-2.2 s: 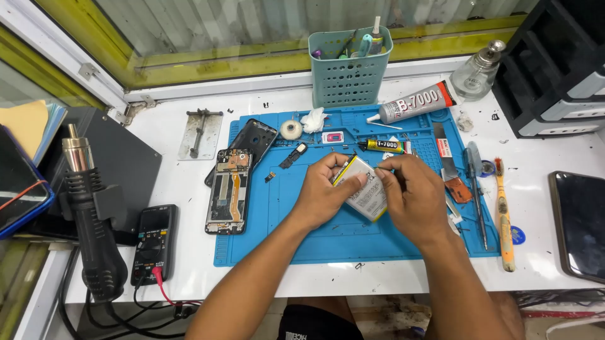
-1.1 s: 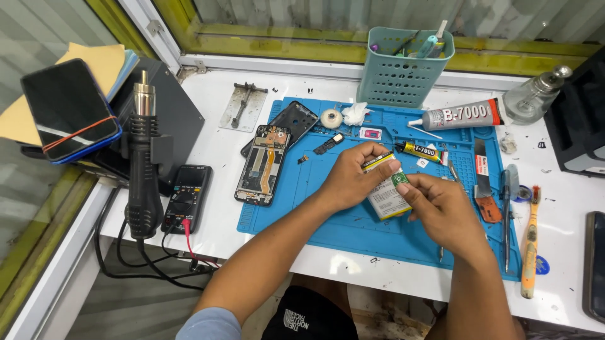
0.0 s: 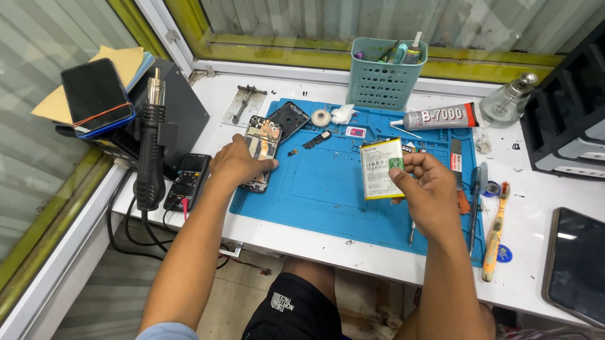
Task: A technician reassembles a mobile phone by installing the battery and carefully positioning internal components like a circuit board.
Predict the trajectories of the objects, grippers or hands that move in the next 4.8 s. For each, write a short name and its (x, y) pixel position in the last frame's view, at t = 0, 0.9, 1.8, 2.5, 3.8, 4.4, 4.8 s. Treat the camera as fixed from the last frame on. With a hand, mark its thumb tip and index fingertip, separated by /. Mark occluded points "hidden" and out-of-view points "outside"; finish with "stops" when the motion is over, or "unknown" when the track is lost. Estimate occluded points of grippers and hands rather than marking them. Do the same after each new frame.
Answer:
white phone battery with yellow edges: (382, 170) (426, 143) (387, 150) (381, 151) (379, 154) stops
opened phone body: (259, 153) (347, 121) (376, 143) (378, 147) (377, 148) (380, 148) (382, 149)
left hand: (272, 163)/(242, 147) (344, 115)/(348, 107) (358, 110)/(396, 125) (351, 114)/(394, 128) (369, 128)/(386, 133) (376, 128)/(391, 138) (380, 126)/(393, 136)
right hand: (394, 171)/(397, 163) (441, 149)/(446, 146) (402, 152)/(407, 143) (395, 156)/(399, 143) (393, 156)/(401, 142) (394, 156)/(402, 146) (414, 153)/(413, 150)

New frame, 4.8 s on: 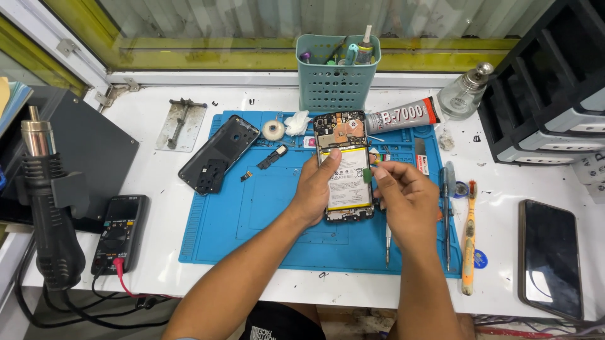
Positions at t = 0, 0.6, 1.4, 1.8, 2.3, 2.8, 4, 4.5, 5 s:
white phone battery with yellow edges: (347, 178) (348, 180) (348, 180) (350, 181) (351, 183) (350, 181) (356, 171) (381, 170) (367, 212)
opened phone body: (344, 166) (346, 167) (347, 168) (349, 168) (350, 171) (348, 170) (354, 159) (367, 162) (358, 219)
left hand: (338, 146)/(355, 153) (342, 150)/(358, 152) (333, 153)/(349, 157) (336, 155)/(353, 158) (341, 154)/(360, 155) (340, 152)/(357, 156) (343, 166)/(355, 147) (281, 143)/(361, 153) (355, 192)/(366, 209)
right hand: (380, 171)/(378, 166) (359, 176)/(361, 167) (355, 181)/(354, 156) (356, 181)/(355, 158) (356, 192)/(365, 167) (348, 195)/(357, 164) (359, 182)/(368, 153) (395, 173)/(407, 153) (376, 199)/(387, 157)

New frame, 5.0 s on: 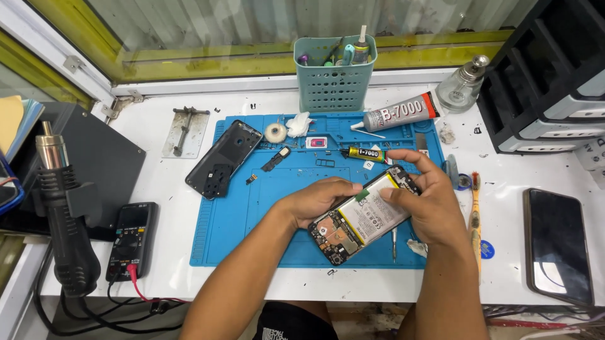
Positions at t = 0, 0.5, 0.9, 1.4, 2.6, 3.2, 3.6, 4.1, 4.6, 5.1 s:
white phone battery with yellow edges: (372, 209) (374, 206) (377, 198) (370, 178) (369, 175) (370, 176) (370, 175) (372, 176) (370, 177) (375, 184)
opened phone body: (364, 215) (366, 211) (370, 206) (363, 189) (363, 188) (363, 189) (365, 187) (366, 187) (365, 188) (370, 192)
left hand: (360, 189)/(371, 206) (362, 203)/(376, 212) (368, 193)/(378, 202) (360, 176)/(372, 175) (359, 172)/(372, 172) (357, 174)/(371, 174) (360, 173)/(372, 173) (360, 175)/(375, 175) (358, 181)/(373, 177) (370, 186)/(384, 185)
right hand: (380, 195)/(389, 153) (380, 194)/(390, 151) (438, 181)/(471, 143) outside outside outside outside outside (436, 146)/(441, 131) (383, 184)/(382, 160)

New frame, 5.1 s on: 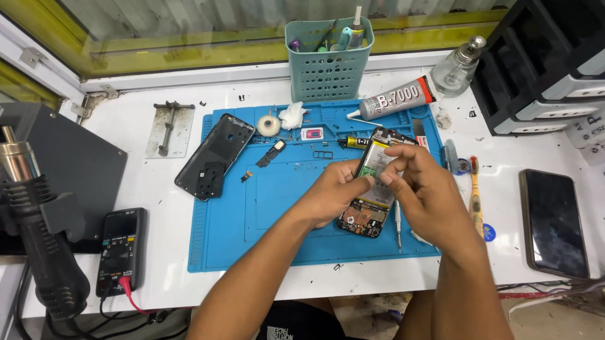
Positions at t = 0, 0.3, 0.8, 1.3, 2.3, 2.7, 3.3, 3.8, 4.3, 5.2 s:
white phone battery with yellow edges: (380, 176) (384, 182) (387, 184) (389, 187) (383, 181) (369, 165) (195, 168) (200, 165) (206, 167) (205, 170)
opened phone body: (375, 184) (378, 189) (380, 193) (381, 196) (378, 191) (364, 175) (191, 181) (198, 181) stops
left hand: (375, 179)/(389, 176) (379, 186)/(392, 187) (384, 192)/(395, 194) (381, 196)/(392, 199) (383, 173)/(391, 184) (367, 169)/(370, 163) (193, 165)/(188, 163) (223, 180)/(173, 154) (228, 181)/(179, 157) (378, 193)/(382, 182)
right hand: (389, 176)/(387, 151) (391, 181)/(388, 152) (391, 188)/(391, 155) (389, 189)/(401, 168) (413, 191)/(429, 194) (452, 155)/(472, 171) (440, 158)/(460, 172) (440, 159)/(459, 172) (438, 160)/(456, 171) (432, 169)/(443, 173)

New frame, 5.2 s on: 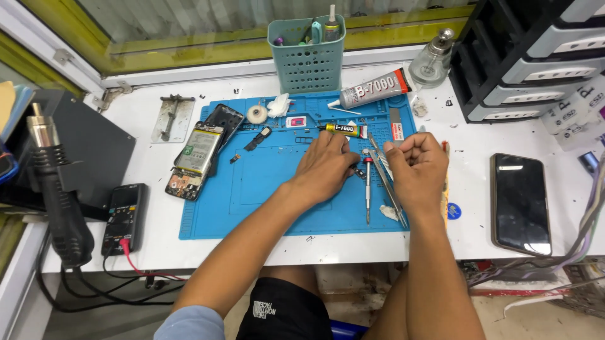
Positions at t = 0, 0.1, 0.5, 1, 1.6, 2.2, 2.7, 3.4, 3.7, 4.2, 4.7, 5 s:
small black circuit board: (359, 173) (358, 172) (332, 153) (333, 143) (331, 147) (330, 148) (323, 141) (334, 151) stops
left hand: (350, 171)/(355, 162) (348, 170)/(350, 166) (336, 159)/(340, 156) (332, 147)/(338, 146) (327, 146)/(335, 151) (325, 146)/(334, 150) (324, 145)/(329, 146) (332, 155)/(337, 155) (334, 157)/(337, 160) (335, 159)/(334, 167) stops
right hand: (391, 144)/(401, 148) (388, 143)/(399, 148) (348, 154)/(344, 148) (346, 153)/(342, 152) (345, 158)/(340, 155) (350, 156)/(345, 154) (331, 236)/(315, 230) (349, 156)/(345, 153) (349, 155)/(344, 158) (349, 157)/(342, 162) stops

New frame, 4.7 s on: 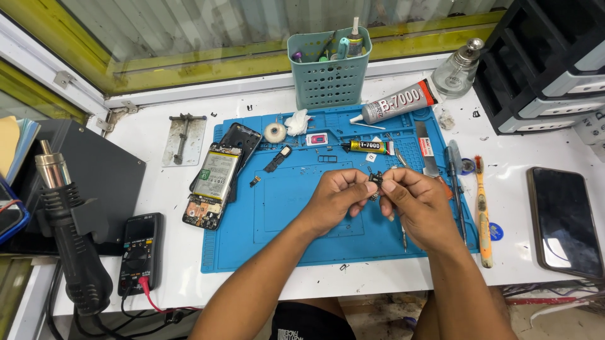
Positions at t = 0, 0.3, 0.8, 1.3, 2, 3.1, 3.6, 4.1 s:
small black circuit board: (375, 183) (376, 184) (373, 179) (376, 179) (373, 180) (378, 181) (380, 186) (360, 181)
left hand: (373, 184)/(371, 196) (374, 185)/(370, 196) (374, 186)/(367, 194) (381, 188)/(376, 193) (375, 186)/(370, 193) (378, 184)/(378, 191) (380, 185)/(379, 196) (359, 179)/(364, 186)
right hand: (388, 182)/(380, 189) (388, 182)/(379, 191) (386, 180)/(377, 182) (390, 176)/(385, 183) (405, 172)/(395, 181) (392, 179)/(377, 189) (394, 180)/(385, 191) (410, 181)/(403, 191)

